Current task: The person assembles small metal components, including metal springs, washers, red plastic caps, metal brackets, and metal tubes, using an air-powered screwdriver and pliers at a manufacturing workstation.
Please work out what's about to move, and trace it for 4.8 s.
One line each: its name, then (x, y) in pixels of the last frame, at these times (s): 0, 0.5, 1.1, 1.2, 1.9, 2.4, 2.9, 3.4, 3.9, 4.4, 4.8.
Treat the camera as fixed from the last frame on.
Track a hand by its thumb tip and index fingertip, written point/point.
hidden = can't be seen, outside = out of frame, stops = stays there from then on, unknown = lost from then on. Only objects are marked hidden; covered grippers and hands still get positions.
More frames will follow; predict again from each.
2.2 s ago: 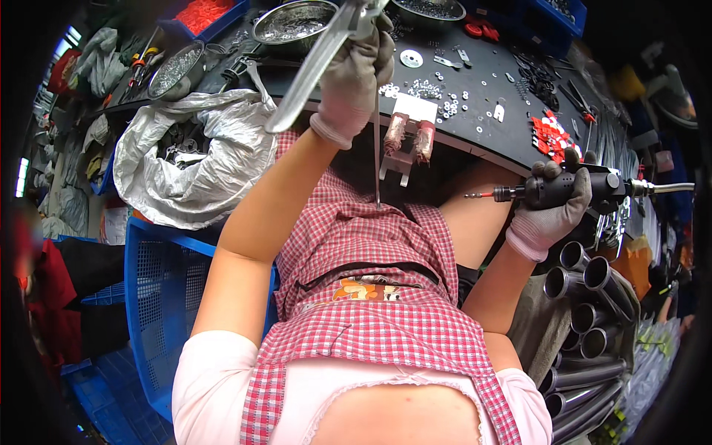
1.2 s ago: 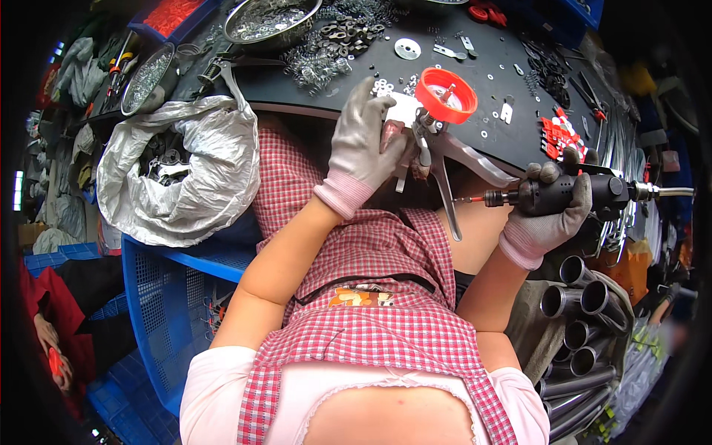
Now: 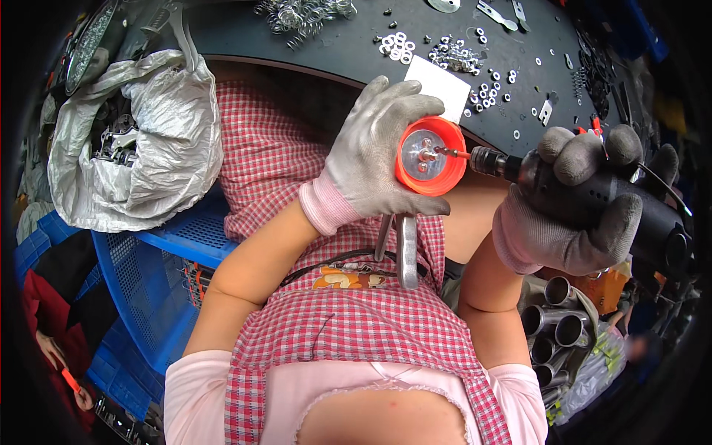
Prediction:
metal caulking gun handle frame: (406, 239) (406, 242) (413, 235) (413, 235) (415, 238) (420, 238) (417, 237) (421, 189) stops
red plastic cap: (431, 156) (434, 158) (437, 152) (437, 153) (440, 153) (441, 153) (441, 150) (425, 48) (458, 27) hidden hidden
black air screwdriver: (595, 202) (580, 179) (570, 170) (569, 187) (577, 219) (581, 196) (632, 244) (620, 118) (571, 90) (575, 113) (575, 113)
round metal disc with holes: (424, 155) (428, 157) (430, 151) (431, 152) (435, 151) (436, 151) (435, 148) (419, 52) (445, 28) (479, 42) (498, 51)
left hand: (432, 200)/(440, 108) (435, 191)/(442, 112) (453, 190)/(442, 109) (454, 189)/(443, 109) (463, 193)/(443, 110) (455, 181)/(441, 108) (455, 194)/(448, 99) (448, 94)/outside (483, 80)/outside (517, 44)/(510, 18) unknown
right hand: (637, 234)/(657, 147) (618, 184)/(602, 97) (603, 152)/(584, 75) (613, 173)/(598, 81) (603, 256)/(627, 153) (606, 179)/(617, 105) (674, 293)/(683, 174) (600, 104)/(620, 112) (556, 90)/(580, 91) (474, 9)/outside (532, 36)/(525, 7)

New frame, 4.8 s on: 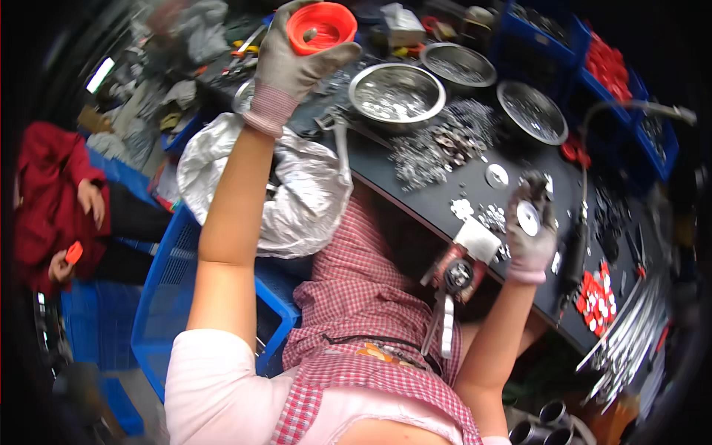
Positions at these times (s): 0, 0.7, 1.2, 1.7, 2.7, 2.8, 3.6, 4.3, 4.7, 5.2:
metal caulking gun handle frame: (451, 295) (451, 295) (451, 295) (451, 295) (485, 341) (496, 346) (675, 143) (611, 120) (604, 169) (576, 114)
red plastic cap: (322, 29) (123, 146) hidden hidden hidden hidden hidden hidden hidden hidden
round metal disc with holes: (527, 218) (554, 236) stops
hooked metal rod: hidden hidden hidden hidden hidden hidden (568, 306) (567, 273) (562, 258) (558, 246)
left hand: (357, 55)/(327, 14) (114, 154)/(112, 168) (395, 180)/(397, 148) (443, 246)/(439, 199) (459, 313)/(460, 305) (466, 318)/(466, 308) (564, 271)/(668, 249) (587, 161)/(621, 106) (592, 204)/(619, 130) (581, 147)/(585, 86)
right hand: (552, 204)/(548, 183) (569, 219)/(566, 211) (559, 210)/(556, 224) (570, 205)/(559, 200) (487, 337)/(487, 312) (492, 341)/(492, 315) (536, 341)/(511, 292) (558, 304)/(529, 277) unknown

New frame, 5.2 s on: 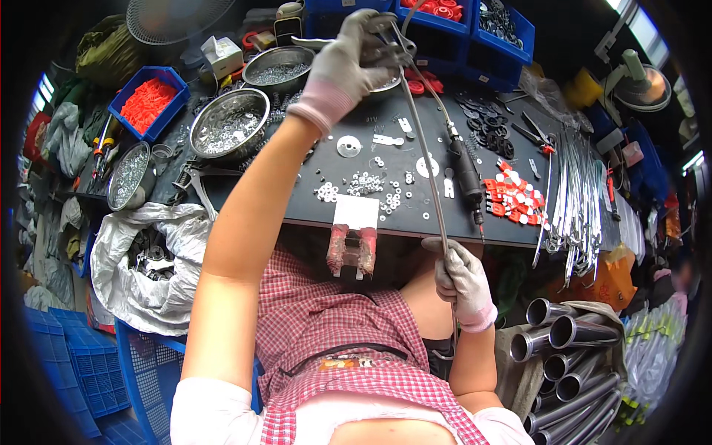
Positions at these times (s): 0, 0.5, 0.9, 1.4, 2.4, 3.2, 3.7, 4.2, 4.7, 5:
metal caulking gun handle frame: (378, 47) (386, 97) (370, 109) (376, 114) (386, 117) (390, 121) (391, 115) (392, 103) (392, 101) (374, 88)
hooked metal rod: (429, 172) (445, 216) (518, 205) (463, 189) (443, 193) stops
left hand: (399, 73)/(380, 18) (389, 121)/(383, 73) (375, 133)/(370, 82) (380, 139)/(375, 88) (389, 142)/(379, 93) (392, 149)/(393, 104) (396, 118)/(391, 96) (389, 98)/(387, 90) (392, 96)/(387, 86) (388, 99)/(377, 76)
right hand: (450, 249)/(427, 243) (444, 180)/(451, 155) (525, 171)/(529, 170) (449, 150)/(445, 131) (405, 106)/(408, 104) (396, 123)/(401, 126) (397, 117)/(404, 120) (417, 100)/(398, 110) (403, 116)/(404, 120) (418, 119)/(423, 112)

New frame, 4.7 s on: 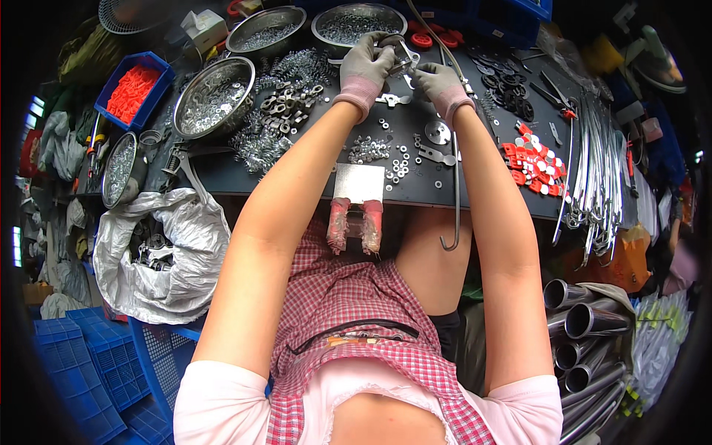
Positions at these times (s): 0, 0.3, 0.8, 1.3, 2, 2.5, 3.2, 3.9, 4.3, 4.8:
metal caulking gun handle frame: (394, 56) (370, 41) (216, 144) (267, 140) (294, 143) (257, 176) (261, 130) (298, 145) (309, 146) (321, 141)
small metal push block: hidden hidden (300, 115) (314, 101) (322, 135) hidden hidden hidden hidden hidden
small metal spring: hidden hidden hidden hidden hidden (393, 95) (311, 147) (325, 165) (335, 169) (342, 165)
left hand: (393, 50)/(387, 40) (387, 53)/(373, 28) (236, 162)/(200, 121) (276, 166)/(253, 113) (312, 164)/(308, 111) (270, 198)/(235, 147) (289, 158)/(239, 114) (314, 180)/(268, 118) (320, 177)/(279, 120) (330, 169)/(291, 115)
right hand: (407, 71)/(408, 76) (424, 75)/(430, 67) (311, 120)/(299, 112) (319, 102)/(306, 91) (336, 153)/(325, 139) (393, 96)/(398, 93) (311, 152)/(320, 141) (323, 174)/(329, 169) (330, 178)/(339, 170) (342, 178)/(349, 168)

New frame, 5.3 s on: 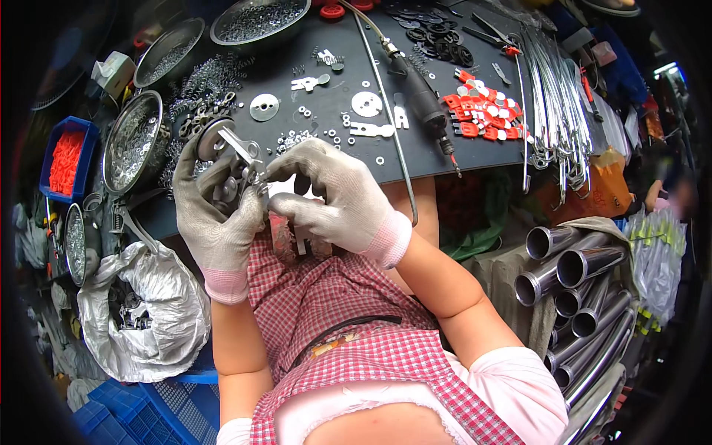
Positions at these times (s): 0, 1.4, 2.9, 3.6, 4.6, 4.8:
metal caulking gun handle frame: (231, 165) (206, 154) (205, 148) (203, 166) (157, 162) (145, 157)
hooked metal rod: (393, 125) (393, 125) (393, 125) (402, 114) (380, 117) (348, 162)
red-tipped release plate: hidden hidden (237, 168) (234, 188) (183, 167) (170, 162)
left hand: (259, 181)/(198, 143) (230, 171)/(188, 137) (250, 193)/(182, 127) (251, 205)/(175, 143) (197, 189)/(134, 144) (187, 183)/(120, 141)
right hand: (278, 205)/(278, 175) (470, 71)/(469, 62) (234, 155)/(252, 154) (387, 97)/(399, 86) (415, 235)/(413, 195) (420, 265)/(405, 245)

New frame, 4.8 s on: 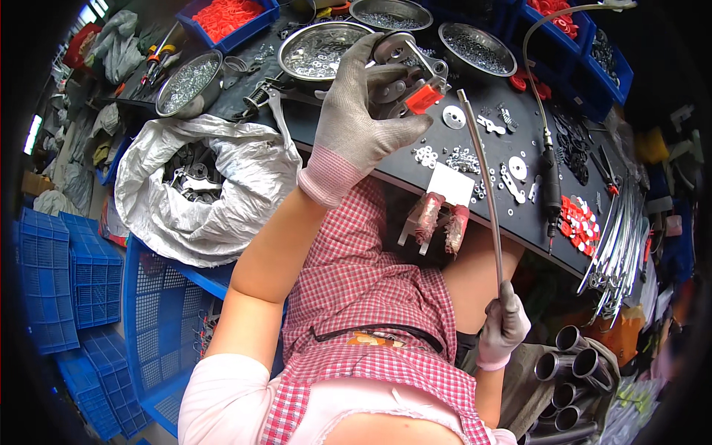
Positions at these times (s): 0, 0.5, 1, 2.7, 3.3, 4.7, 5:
metal caulking gun handle frame: (405, 76) (420, 79) (422, 83) (433, 83) (485, 123) (480, 162) (466, 194)
hooked metal rod: (489, 200) (476, 202) (477, 206) (470, 187) (511, 133) (462, 287) (463, 299)
red-tipped release plate: (423, 98) (435, 107) (434, 110) (440, 120) (499, 172) (498, 181) (477, 215)
left hand: (430, 123)/(382, 44) (449, 125)/(394, 39) (440, 133)/(396, 44) (427, 141)/(416, 28) (477, 179)/(500, 61) (572, 152)/(572, 70) (546, 77)/(568, 96)
right hand: (496, 303)/(504, 279) (496, 302)/(500, 277) (499, 305)/(503, 281) (470, 265)/(483, 228) (512, 170)/(489, 176) (498, 174)/(468, 171) (480, 196)/(447, 190)

